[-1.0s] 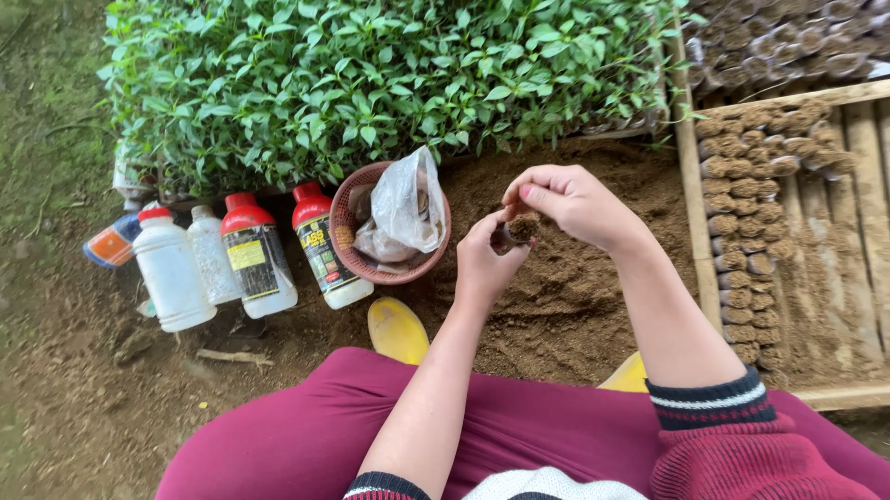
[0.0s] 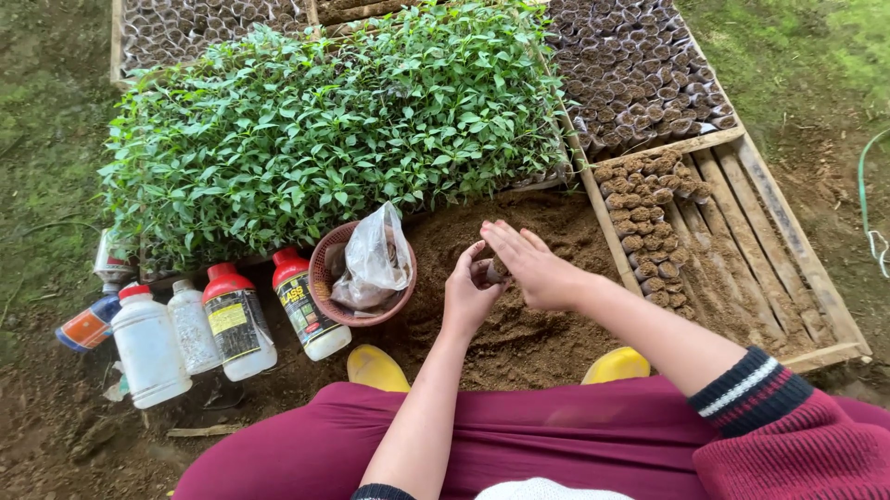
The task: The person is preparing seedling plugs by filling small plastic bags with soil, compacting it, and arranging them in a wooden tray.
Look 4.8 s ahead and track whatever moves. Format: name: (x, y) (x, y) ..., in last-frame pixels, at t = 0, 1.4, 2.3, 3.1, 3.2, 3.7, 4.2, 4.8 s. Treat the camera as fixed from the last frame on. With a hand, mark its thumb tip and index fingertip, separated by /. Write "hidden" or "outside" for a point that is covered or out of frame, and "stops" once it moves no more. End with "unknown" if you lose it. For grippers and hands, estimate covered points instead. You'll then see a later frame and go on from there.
small soil-filled plastic bag: (488, 272) (645, 256) (679, 288) (678, 274) hidden hidden hidden hidden
left hand: (505, 286)/(481, 246) (524, 358)/(514, 377) (529, 360)/(534, 355) (542, 355)/(546, 352) (538, 354)/(542, 351) (506, 333)/(514, 324) (478, 328)/(477, 328) (459, 329)/(465, 330)
right hand: (545, 274)/(485, 228) (660, 272)/(640, 244) (686, 295)/(683, 288) (694, 279)/(676, 270) (677, 274)/(654, 263) (534, 235)/(526, 237) (390, 259)/(385, 260) (393, 278)/(385, 270)

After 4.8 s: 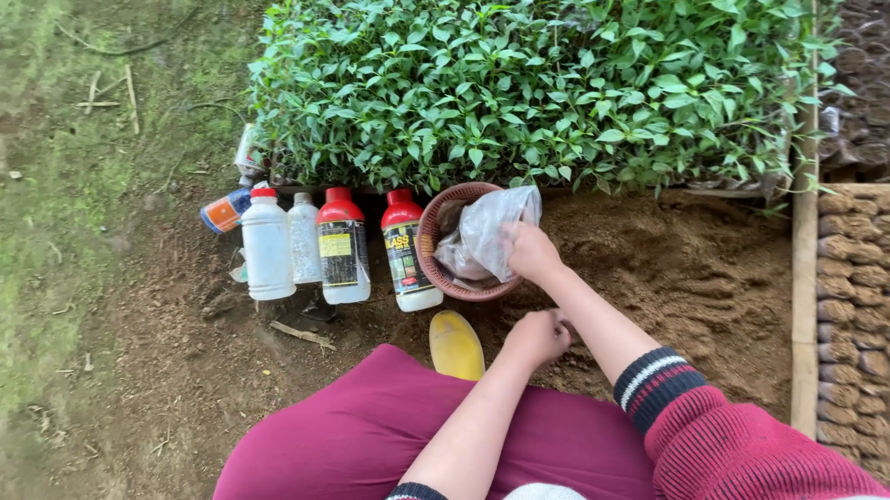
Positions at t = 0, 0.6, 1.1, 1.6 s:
small empty clear plastic bag: hidden (553, 264) (554, 269) (577, 283)
left hand: (561, 332)/(568, 333) (551, 265)/(535, 257) (559, 265)/(568, 260) (581, 287)/(595, 290)
right hand: (510, 250)/(503, 236) (570, 273)/(569, 265) (578, 285)/(574, 282) (587, 277)/(580, 271)

